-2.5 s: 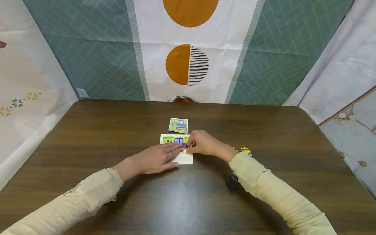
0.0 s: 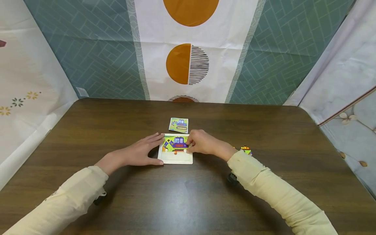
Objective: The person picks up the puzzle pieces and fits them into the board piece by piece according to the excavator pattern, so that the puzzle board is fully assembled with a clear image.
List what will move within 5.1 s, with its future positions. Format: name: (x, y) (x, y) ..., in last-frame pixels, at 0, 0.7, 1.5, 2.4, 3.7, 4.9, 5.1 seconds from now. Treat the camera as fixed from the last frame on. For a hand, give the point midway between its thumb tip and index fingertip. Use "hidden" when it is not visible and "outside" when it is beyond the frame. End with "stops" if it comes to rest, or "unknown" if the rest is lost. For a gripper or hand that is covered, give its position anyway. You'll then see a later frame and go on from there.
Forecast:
green puzzle piece with blue corner: hidden hidden (213, 151) (212, 149) (208, 146) (187, 145) (183, 147)
right hand: (185, 149) (185, 149) (196, 142) (210, 149) (206, 146) (184, 146) (180, 147)

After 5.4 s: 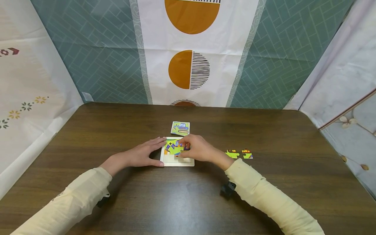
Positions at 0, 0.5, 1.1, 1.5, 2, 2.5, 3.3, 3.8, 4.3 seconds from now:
green puzzle piece with blue corner: (179, 151) (172, 155) (168, 158) stops
right hand: (176, 151) (170, 156) (166, 160) stops

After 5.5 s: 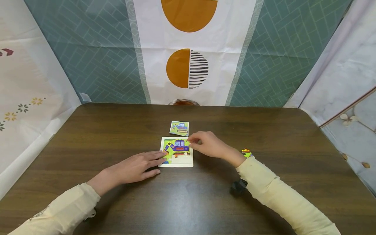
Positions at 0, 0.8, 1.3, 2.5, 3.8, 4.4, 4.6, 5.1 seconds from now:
green puzzle piece with side tabs: (231, 154) (231, 154) (231, 154) (232, 153) (229, 149) (221, 148) (217, 147) (206, 148)
right hand: (187, 145) (212, 144) (223, 145) (230, 154) (227, 151) (219, 150) (214, 150) (203, 150)

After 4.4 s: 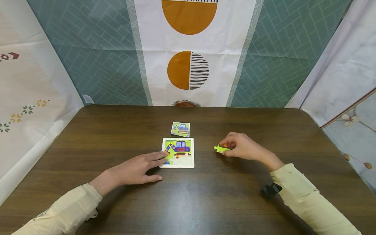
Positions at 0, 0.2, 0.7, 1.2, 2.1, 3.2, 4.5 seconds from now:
green puzzle piece with side tabs: (222, 148) (217, 148) (207, 149) (194, 153) (181, 160) stops
right hand: (220, 151) (215, 150) (204, 151) (192, 156) (176, 163) stops

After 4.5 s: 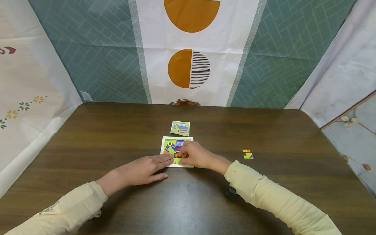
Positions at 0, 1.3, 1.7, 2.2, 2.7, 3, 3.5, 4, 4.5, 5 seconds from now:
right hand: (177, 162) (177, 159) (179, 157) (186, 150) (203, 149) (215, 143) (235, 142) (244, 152) (246, 154) (246, 155)

